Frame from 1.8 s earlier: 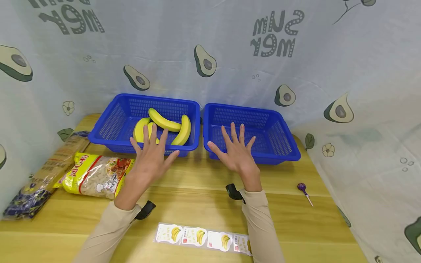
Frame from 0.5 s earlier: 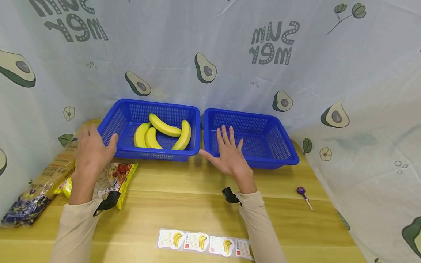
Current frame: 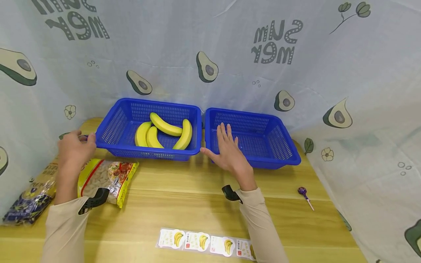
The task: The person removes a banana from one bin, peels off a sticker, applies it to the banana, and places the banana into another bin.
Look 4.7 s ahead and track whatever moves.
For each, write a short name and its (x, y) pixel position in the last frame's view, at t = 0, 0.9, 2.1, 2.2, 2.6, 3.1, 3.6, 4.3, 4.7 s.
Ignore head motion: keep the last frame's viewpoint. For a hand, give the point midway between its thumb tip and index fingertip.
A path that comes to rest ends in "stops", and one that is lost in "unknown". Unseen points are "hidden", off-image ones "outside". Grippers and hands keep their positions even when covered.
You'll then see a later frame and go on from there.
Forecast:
left hand: (88, 132) (100, 140) stops

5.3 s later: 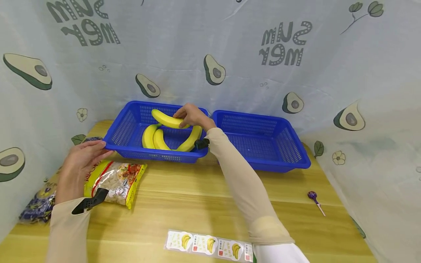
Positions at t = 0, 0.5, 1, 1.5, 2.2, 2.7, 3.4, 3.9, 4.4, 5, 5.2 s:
yellow banana: (168, 121) (169, 121) (172, 123) (179, 134) (192, 153) (200, 165) (206, 182) (208, 187) (207, 188) stops
left hand: (113, 142) (112, 142) (112, 142) (112, 143) (113, 143) (114, 143) (114, 143) (116, 146) (142, 162) (199, 210) (206, 222)
right hand: (183, 122) (184, 120) (188, 123) (195, 134) (209, 154) (217, 167) (223, 185) (224, 189) stops

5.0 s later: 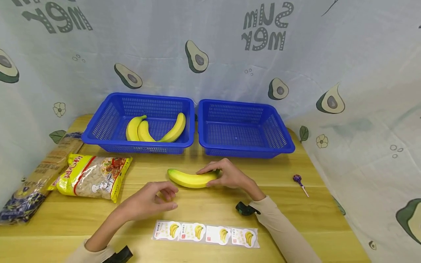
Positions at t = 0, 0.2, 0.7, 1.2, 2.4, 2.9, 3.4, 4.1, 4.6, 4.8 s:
clear backing strip of stickers: (205, 234) (205, 234) (205, 234) (203, 230) (197, 217) (192, 215) (185, 213) (178, 215) stops
white banana label sticker: (243, 237) (243, 237) (243, 237) (241, 232) (229, 210) (222, 209) (217, 207) (213, 205) (208, 199) (207, 199)
left hand: (185, 201) (192, 212) (200, 230) (196, 232) (191, 223) (186, 219) (180, 216) (206, 207) (203, 203) (204, 203)
right hand: (209, 181) (209, 181) (209, 181) (209, 181) (213, 180) (215, 193) (213, 203) (210, 201) stops

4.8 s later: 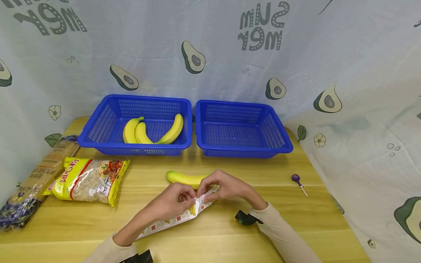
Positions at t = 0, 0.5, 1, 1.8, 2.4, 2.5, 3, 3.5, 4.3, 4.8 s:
white banana label sticker: (206, 200) (208, 200) (212, 205) (212, 199) (207, 194) (206, 193) (198, 184) (195, 180) stops
left hand: (203, 205) (202, 204) (202, 209) (208, 221) (203, 195) (202, 194) (194, 187) (191, 184) stops
right hand: (208, 202) (209, 202) (212, 201) (213, 195) (205, 190) (204, 189) (207, 179) stops

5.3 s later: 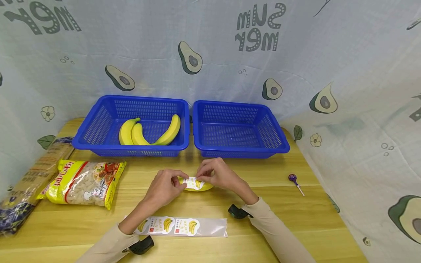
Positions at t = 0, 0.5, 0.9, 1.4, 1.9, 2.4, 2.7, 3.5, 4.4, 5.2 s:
yellow banana: (189, 184) (190, 184) (190, 184) (190, 184) (190, 186) (192, 184) (192, 185) (200, 185) (212, 172) (213, 146)
white banana label sticker: (193, 183) (193, 183) (194, 184) (194, 184) (194, 186) (194, 184) (194, 185) (201, 185) (217, 172) (217, 146)
left hand: (194, 184) (194, 184) (194, 184) (194, 184) (190, 185) (190, 184) (190, 185) (194, 181) (188, 164) (204, 152)
right hand: (204, 182) (202, 185) (206, 185) (205, 186) (206, 186) (214, 182) (214, 184) (218, 185) (237, 175) (236, 148)

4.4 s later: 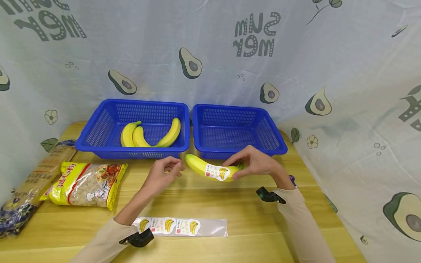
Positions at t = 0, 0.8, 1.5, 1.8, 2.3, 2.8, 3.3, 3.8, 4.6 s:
yellow banana: (212, 171) (213, 146) (213, 128) (215, 126) (216, 128) stops
white banana label sticker: (217, 172) (217, 147) (216, 129) (218, 126) (220, 128) (219, 131) (220, 130) stops
left hand: (189, 165) (204, 153) (205, 148) stops
right hand: (236, 174) (235, 149) (234, 132) (235, 128) (235, 127) (236, 128) (240, 126) (242, 126) (244, 123)

